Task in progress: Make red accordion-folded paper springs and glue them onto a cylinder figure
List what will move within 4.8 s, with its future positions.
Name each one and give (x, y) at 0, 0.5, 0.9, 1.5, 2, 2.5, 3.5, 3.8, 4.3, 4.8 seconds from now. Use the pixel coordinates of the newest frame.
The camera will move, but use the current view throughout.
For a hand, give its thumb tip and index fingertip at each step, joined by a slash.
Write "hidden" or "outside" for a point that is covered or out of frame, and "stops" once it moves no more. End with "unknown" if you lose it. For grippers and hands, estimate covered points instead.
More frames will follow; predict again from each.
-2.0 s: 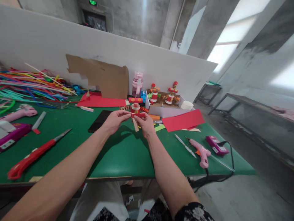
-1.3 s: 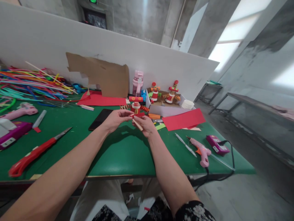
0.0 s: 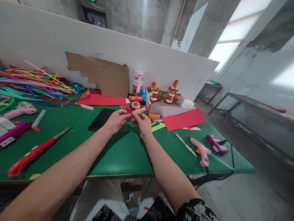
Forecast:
red and beige folded paper spring: (133, 112) (134, 112) (134, 113) (133, 114) (132, 114) (133, 114) (131, 113) (132, 114) (134, 118) (133, 118)
left hand: (133, 115)/(127, 113) (134, 114)/(128, 111) (134, 115)/(130, 115) (135, 116)/(130, 116) (135, 118)/(132, 116) (134, 118)/(132, 116) (133, 116)/(130, 115) (134, 117)/(131, 115) (132, 118)/(133, 118) (131, 113)/(133, 113)

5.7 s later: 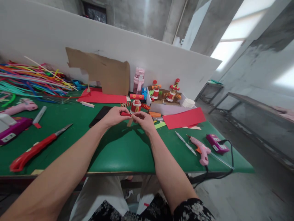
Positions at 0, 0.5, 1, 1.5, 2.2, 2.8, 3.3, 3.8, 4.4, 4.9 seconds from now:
red and beige folded paper spring: (130, 117) (131, 117) (138, 110) (136, 109) (133, 112) (132, 112) (132, 113) (134, 115) (135, 114) (134, 109)
left hand: (132, 117)/(130, 117) (131, 115)/(131, 114) (127, 109)/(127, 107) (137, 110)/(135, 111) (134, 113)/(130, 114) (134, 113)/(130, 112) (134, 115)/(131, 114) (133, 114)/(135, 116) (130, 111)/(134, 110) (136, 113)/(134, 111)
right hand: (131, 115)/(132, 115) (131, 116)/(132, 115) (141, 109)/(141, 108) (137, 111)/(139, 111) (132, 112)/(133, 113) (130, 114)/(132, 114) (130, 114)/(132, 115) (133, 114)/(133, 116) (134, 113)/(137, 113) (134, 111)/(136, 111)

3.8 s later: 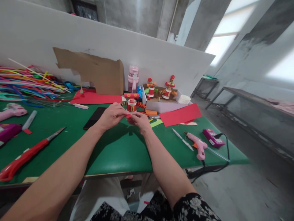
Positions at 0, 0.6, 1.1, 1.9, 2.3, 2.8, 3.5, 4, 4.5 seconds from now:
red and beige folded paper spring: (129, 115) (130, 113) (128, 108) (126, 111) stops
left hand: (127, 114)/(130, 116) (124, 111)/(129, 110) (131, 112)/(129, 110) (129, 113)/(125, 114) (130, 114)/(125, 116) (128, 114)/(125, 115) stops

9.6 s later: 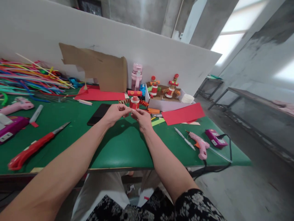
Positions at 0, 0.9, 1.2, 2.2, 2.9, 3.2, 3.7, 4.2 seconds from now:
left hand: (133, 110)/(129, 113) (130, 112)/(129, 110) (130, 112)/(130, 112) (127, 106)/(130, 104) (131, 115)/(129, 116) (130, 110)/(128, 112) (131, 111)/(129, 111) (133, 111)/(130, 110)

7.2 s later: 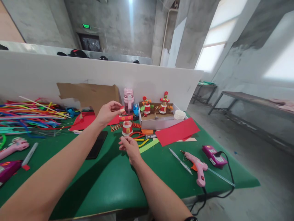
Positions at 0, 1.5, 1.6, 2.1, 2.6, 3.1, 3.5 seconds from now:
red and beige folded paper spring: (123, 110) (125, 115) (125, 116) (126, 115) (125, 116) (128, 132) (124, 136)
left hand: (126, 111)/(121, 108) (127, 115)/(125, 111) (127, 115)/(125, 111) (128, 116)/(126, 111) (127, 115)/(125, 111) (128, 131)/(127, 127) (122, 134)/(122, 130)
right hand: (120, 136)/(120, 139) (122, 137)/(122, 141) (122, 137)/(122, 141) (122, 136)/(123, 141) (123, 137)/(122, 141) (129, 130)/(126, 134) (125, 133)/(124, 133)

